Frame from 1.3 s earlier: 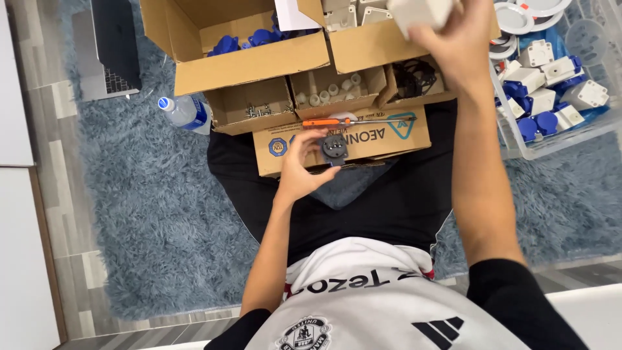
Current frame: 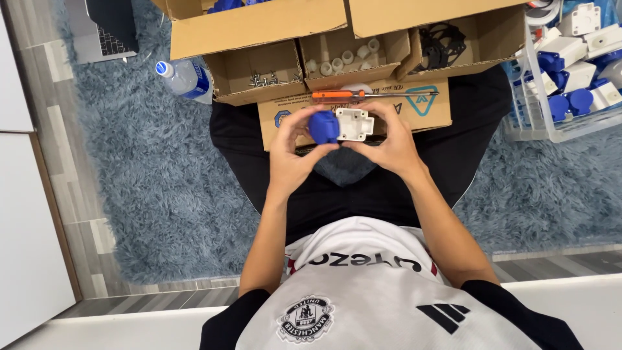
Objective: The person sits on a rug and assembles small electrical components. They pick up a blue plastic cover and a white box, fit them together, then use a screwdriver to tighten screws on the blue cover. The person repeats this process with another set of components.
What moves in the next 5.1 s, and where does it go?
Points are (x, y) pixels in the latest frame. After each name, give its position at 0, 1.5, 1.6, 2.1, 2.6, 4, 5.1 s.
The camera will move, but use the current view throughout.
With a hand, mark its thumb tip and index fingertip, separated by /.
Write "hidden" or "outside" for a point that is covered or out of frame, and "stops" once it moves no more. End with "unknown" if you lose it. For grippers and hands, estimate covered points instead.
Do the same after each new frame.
blue plastic socket cover: (324, 127) (347, 155) (348, 156) (351, 160) (349, 162) (340, 163) (340, 154)
white plastic box: (355, 124) (343, 131) (344, 132) (348, 137) (347, 138) (340, 140) (366, 148)
left hand: (343, 146)/(315, 105) (355, 167)/(330, 110) (356, 169)/(331, 110) (359, 172)/(338, 121) (359, 175)/(339, 120) (355, 174)/(330, 129) (355, 168)/(354, 148)
right hand: (344, 144)/(363, 108) (358, 169)/(362, 106) (361, 161)/(360, 112) (362, 167)/(368, 115) (359, 177)/(359, 118) (356, 172)/(354, 128) (353, 171)/(361, 130)

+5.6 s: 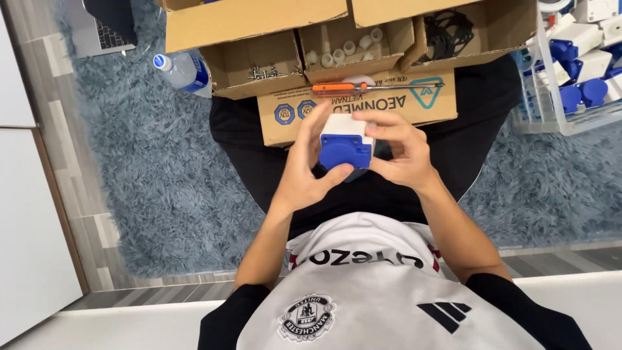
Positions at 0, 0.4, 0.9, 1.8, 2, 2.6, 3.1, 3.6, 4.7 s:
blue plastic socket cover: (344, 153) (349, 159) (349, 154) (346, 124) (354, 124) (344, 108) (346, 106) (343, 107) (332, 108)
white plastic box: (347, 127) (349, 131) (346, 129) (338, 106) (343, 107) (338, 110) (338, 112) (338, 114) (336, 117)
white cable gland: hidden hidden hidden hidden hidden hidden hidden (331, 51) (361, 109)
left hand: (354, 167)/(327, 99) (363, 174)/(332, 105) (360, 170)/(338, 119) (356, 133)/(334, 97) (364, 135)/(340, 99) (350, 112)/(338, 93) (359, 129)/(335, 84) (353, 129)/(336, 90) (343, 129)/(325, 88)
right hand: (351, 159)/(364, 127) (365, 170)/(370, 129) (361, 163)/(369, 121) (314, 52)/(354, 71) (313, 46)/(357, 71) (304, 29)/(358, 63) (335, 46)/(323, 51) (329, 55)/(319, 48) (365, 116)/(365, 102)

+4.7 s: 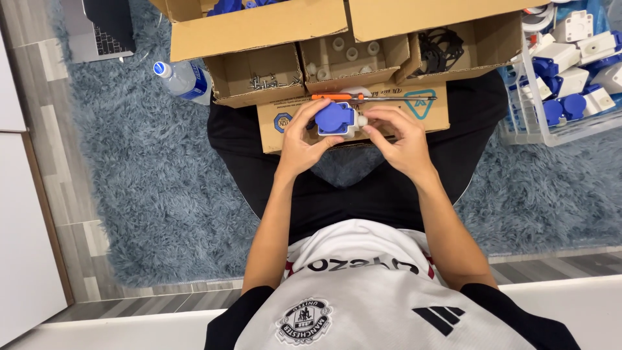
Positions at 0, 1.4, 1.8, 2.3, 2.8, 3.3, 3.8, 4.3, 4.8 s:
blue plastic socket cover: (333, 119) (348, 136) (346, 139) (368, 164) (361, 162) (351, 143) (346, 135) (349, 129) (350, 125)
white plastic box: (337, 127) (350, 143) (347, 161) (354, 164) (357, 167) (349, 151) (344, 142) (348, 135) (347, 133)
white cable gland: (362, 121) (370, 131) (370, 154) hidden hidden hidden hidden hidden hidden
orange-handled screwdriver: (364, 97) (364, 97) (364, 97) (364, 97) (364, 97) (364, 97) (356, 96) (423, 75) (448, 89)
left hand: (344, 139)/(327, 99) (357, 154)/(340, 116) (356, 165)/(343, 117) (368, 177)/(367, 150) (368, 182)/(356, 141) (358, 160)/(344, 126) (356, 152)/(340, 119) (357, 148)/(342, 115) (358, 143)/(344, 111)
right hand: (365, 127)/(365, 113) (373, 129)/(371, 123) (364, 164)/(369, 144) (381, 134)/(374, 165) (384, 161)/(375, 153) (389, 125)/(380, 134) (355, 104)/(353, 91) (423, 109)/(442, 81) (446, 83)/(592, 85)

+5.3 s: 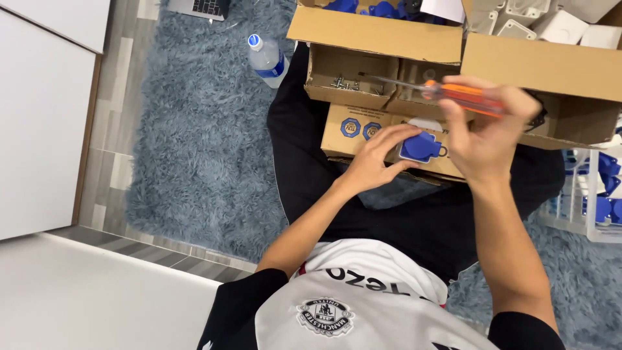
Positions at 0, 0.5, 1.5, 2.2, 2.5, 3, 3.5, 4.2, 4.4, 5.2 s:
orange-handled screwdriver: (435, 90) (403, 85) (501, 166) (491, 179) (490, 179) (496, 180) (533, 182) (576, 175) (579, 165) (530, 144)
small metal screw: hidden hidden (389, 121) (377, 147) (374, 150) (383, 159) (406, 173) (454, 176) (468, 167) (472, 157)
left hand: (417, 164)/(419, 132) (418, 161)/(420, 129) (383, 140)/(378, 116) (376, 151)/(374, 146) (377, 156)/(373, 151) (384, 162)/(379, 161) (404, 160)/(413, 141) (415, 166)/(436, 142) (419, 171)/(436, 142) (422, 174)/(434, 140)
right hand: (446, 99)/(487, 96) (403, 91)/(432, 80) (537, 180)/(577, 185) (529, 191)/(560, 194) (527, 189)/(557, 193) (538, 188)/(568, 185) (573, 189)/outside (586, 179)/outside (578, 174)/outside (505, 156)/(580, 106)

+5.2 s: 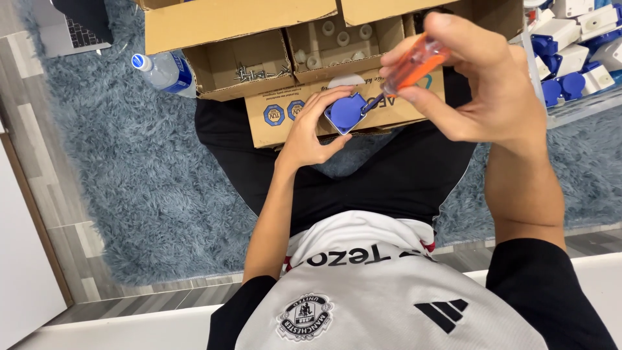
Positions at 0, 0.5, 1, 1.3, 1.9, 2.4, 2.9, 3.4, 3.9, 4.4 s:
right hand: (401, 94)/(434, 18) (366, 82)/(417, 19) (413, 88)/(407, 28) (380, 89)/(403, 25) (410, 85)/(403, 27) (382, 94)/(396, 36) (397, 88)/(394, 34) (379, 101)/(393, 39) (389, 98)/(392, 53) (386, 101)/(398, 52)

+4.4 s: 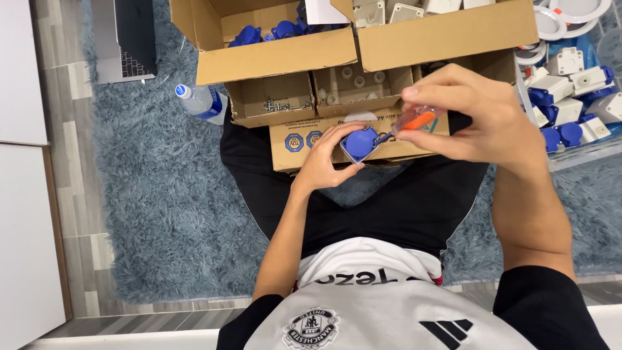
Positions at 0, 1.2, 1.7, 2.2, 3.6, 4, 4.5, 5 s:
white plastic box: (358, 150) (358, 151) (358, 150) (357, 150) (346, 151) stops
orange-handled screwdriver: (400, 127) (403, 125) (400, 130) (401, 129) (406, 93) (312, 98) (344, 94) (409, 116)
small metal screw: hidden hidden hidden hidden hidden hidden (269, 94) (297, 111)
left hand: (365, 164)/(364, 127) (366, 164)/(364, 128) (366, 164)/(365, 128) (366, 165)/(364, 128) (367, 164)/(359, 127) (370, 165)/(357, 123) (368, 164)/(356, 123) (314, 139)/(309, 118)
right hand: (399, 133)/(410, 94) (380, 129)/(404, 89) (417, 131)/(404, 92) (383, 134)/(402, 97) (458, 90)/(500, 63) (327, 98)/(345, 82) (372, 95)/(396, 83) (455, 122)/(484, 111)

